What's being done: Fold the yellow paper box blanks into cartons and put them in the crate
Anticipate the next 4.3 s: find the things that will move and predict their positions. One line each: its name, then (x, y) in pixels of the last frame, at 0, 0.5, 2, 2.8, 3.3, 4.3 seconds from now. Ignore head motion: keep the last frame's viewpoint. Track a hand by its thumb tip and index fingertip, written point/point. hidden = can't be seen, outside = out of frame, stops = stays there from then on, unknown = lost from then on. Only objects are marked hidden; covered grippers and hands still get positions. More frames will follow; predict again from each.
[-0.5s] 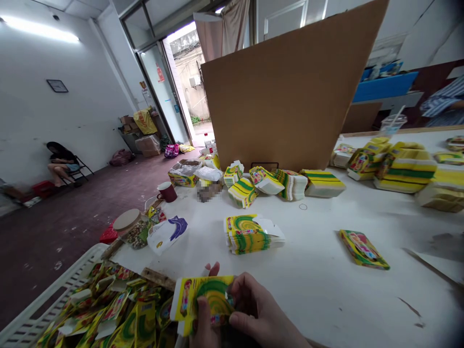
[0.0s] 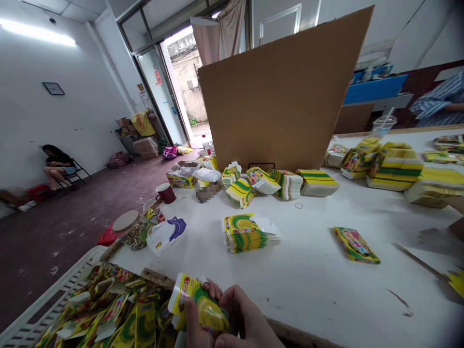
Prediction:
yellow paper carton: (199, 305) (211, 298) (239, 312) (232, 313) (210, 299) hidden
left hand: (190, 293)/(210, 293) (209, 295)/(212, 291) (247, 330)/(230, 287) (239, 338)/(227, 283) (208, 318)/(201, 284) (235, 324)/(223, 282)
right hand: outside/(226, 312) (220, 340)/(220, 321) (238, 313)/(232, 272) (241, 328)/(231, 320) unknown

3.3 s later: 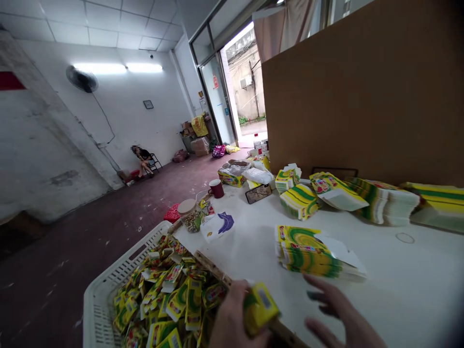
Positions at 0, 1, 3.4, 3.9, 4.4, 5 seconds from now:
yellow paper carton: (310, 242) (304, 246) (284, 323) (288, 325) (284, 318) hidden
left hand: (257, 325)/(250, 287) outside/(275, 296) (289, 321)/(276, 291) (287, 333)/(278, 293) (292, 340)/(267, 287) (229, 296)/(223, 277)

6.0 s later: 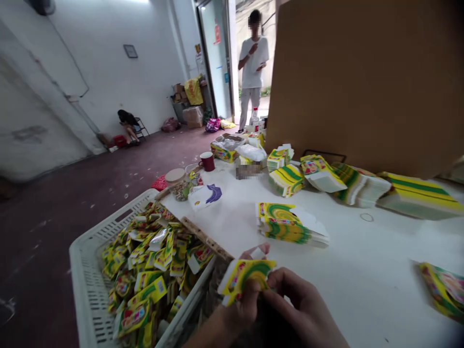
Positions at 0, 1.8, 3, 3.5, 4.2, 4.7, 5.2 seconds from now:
yellow paper carton: (246, 277) hidden hidden (263, 295) (253, 292) (166, 245) (166, 245)
yellow paper carton: (284, 216) (284, 216) (284, 216) (284, 216) (284, 216) (279, 214) (261, 233)

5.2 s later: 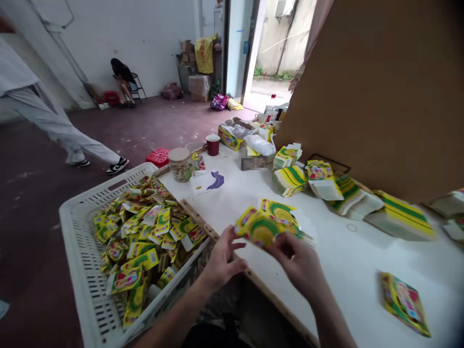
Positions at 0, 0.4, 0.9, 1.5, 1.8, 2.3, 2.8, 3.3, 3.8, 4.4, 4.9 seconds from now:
yellow paper carton: (262, 229) (244, 248) (232, 243) (254, 254) (264, 261) (263, 282) (251, 277) (246, 274) (203, 233) hidden hidden
yellow paper carton: (281, 212) (281, 212) (281, 212) (281, 212) (281, 212) (281, 212) (281, 212) (281, 212) (281, 212) (268, 229) (234, 263)
left hand: (248, 261)/(243, 225) (246, 247)/(258, 234) (225, 236)/(238, 234) (234, 245)/(249, 238) (235, 249)/(246, 230) (263, 302)/(257, 258) (250, 301)/(254, 263) (242, 290)/(242, 256) (211, 246)/(204, 230) (233, 253)/(239, 242) (229, 263)/(247, 254)
right hand: (266, 243)/(277, 250) (253, 257)/(258, 262) (244, 264)/(250, 250) (263, 262)/(255, 262) (285, 278)/(275, 265) (284, 285)/(270, 259) (253, 292)/(253, 258) (260, 294)/(249, 276) (272, 252)/(279, 232) (279, 246)/(283, 247) (247, 295)/(251, 289)

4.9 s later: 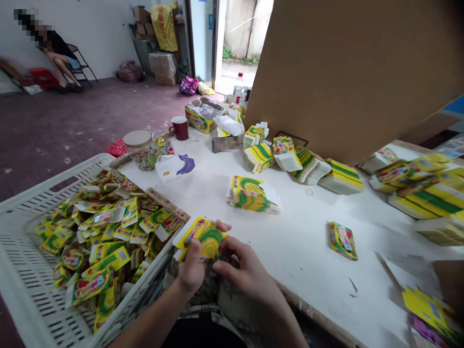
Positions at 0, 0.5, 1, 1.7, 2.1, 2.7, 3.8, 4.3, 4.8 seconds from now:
yellow paper carton: (202, 238) (206, 231) (213, 236) (232, 249) (234, 255) (220, 244) (95, 271) stops
yellow paper carton: (251, 188) (251, 188) (251, 188) (251, 188) (251, 188) (251, 188) (251, 185) (215, 242) (219, 232)
right hand: (215, 263)/(220, 258) (220, 254)/(218, 245) (229, 244)/(228, 246) (243, 246)/(242, 225) (239, 248)/(234, 222) (232, 256)/(223, 240) (263, 194)/(264, 191) (227, 252)/(229, 252) (224, 249)/(227, 236)

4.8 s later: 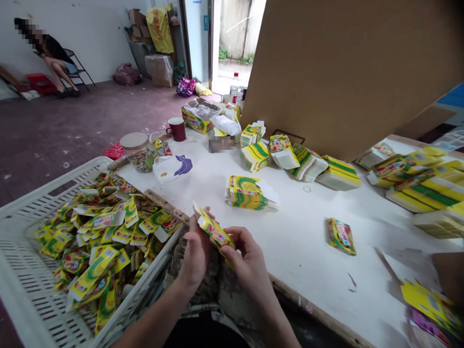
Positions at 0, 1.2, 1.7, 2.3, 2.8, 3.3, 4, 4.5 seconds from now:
yellow paper carton: (214, 230) (232, 246) (227, 243) (224, 238) (188, 230) (218, 247) (171, 219) hidden
left hand: (191, 227)/(215, 221) (226, 264)/(229, 233) (217, 253)/(219, 228) (224, 253)/(218, 223) (196, 240)/(183, 220) (216, 261)/(212, 229) (182, 225)/(175, 212) (155, 223)/(168, 221)
right hand: (221, 247)/(224, 234) (233, 244)/(226, 224) (236, 248)/(230, 227) (228, 250)/(235, 215) (230, 226)/(232, 201) (230, 255)/(222, 249) (238, 219)/(239, 205) (259, 191)/(260, 189)

